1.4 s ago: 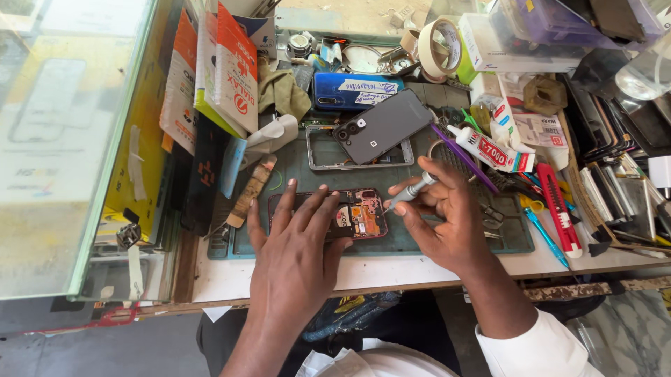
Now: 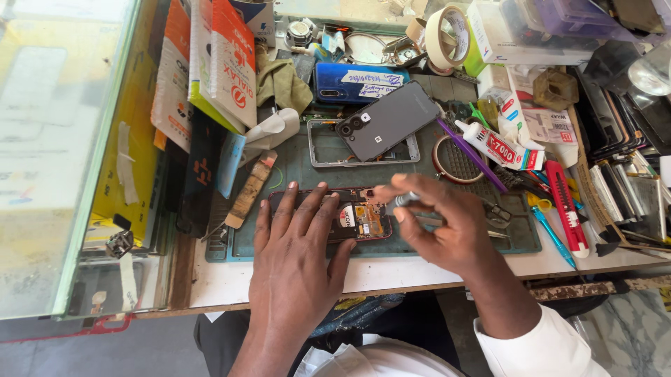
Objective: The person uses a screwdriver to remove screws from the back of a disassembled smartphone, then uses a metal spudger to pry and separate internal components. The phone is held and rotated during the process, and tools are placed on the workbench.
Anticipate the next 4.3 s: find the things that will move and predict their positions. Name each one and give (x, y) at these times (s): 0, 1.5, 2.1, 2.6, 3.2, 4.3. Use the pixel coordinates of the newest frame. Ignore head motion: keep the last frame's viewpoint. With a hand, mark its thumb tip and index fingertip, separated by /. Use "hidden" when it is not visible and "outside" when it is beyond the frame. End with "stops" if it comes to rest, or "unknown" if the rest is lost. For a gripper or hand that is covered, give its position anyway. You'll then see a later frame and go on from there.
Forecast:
right hand: (392, 215)/(399, 175) (409, 205)/(406, 171) (415, 206)/(406, 174) (409, 213)/(406, 181) (408, 205)/(408, 170) (410, 208)/(415, 166)

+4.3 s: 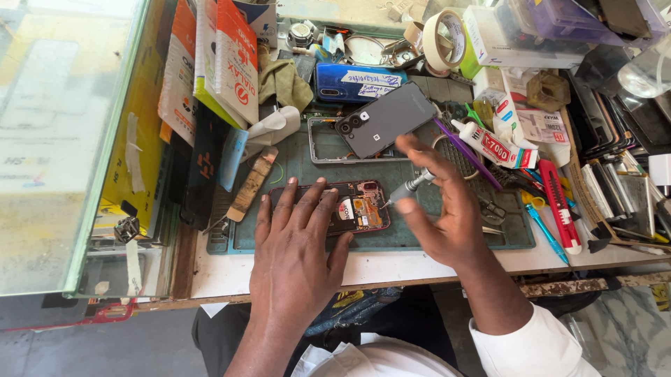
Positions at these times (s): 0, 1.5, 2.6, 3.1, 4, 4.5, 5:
opened red smartphone with exposed internals: (331, 207) (336, 212) (348, 221) (355, 229) (375, 234) (376, 247) (373, 240)
gray precision screwdriver: (408, 188) (512, 172) (529, 225) (544, 228) (541, 229) stops
left hand: (345, 235)/(328, 190) (351, 239)/(333, 191) (364, 250)/(344, 190) (369, 257)/(365, 188) (389, 268)/(378, 188) (394, 290)/(368, 188) (295, 236)/(283, 159)
right hand: (407, 197)/(412, 155) (510, 169)/(518, 159) (515, 234)/(520, 210) (546, 238)/(546, 216) (499, 257)/(507, 234) (410, 288)/(440, 198) (410, 277)/(434, 197)

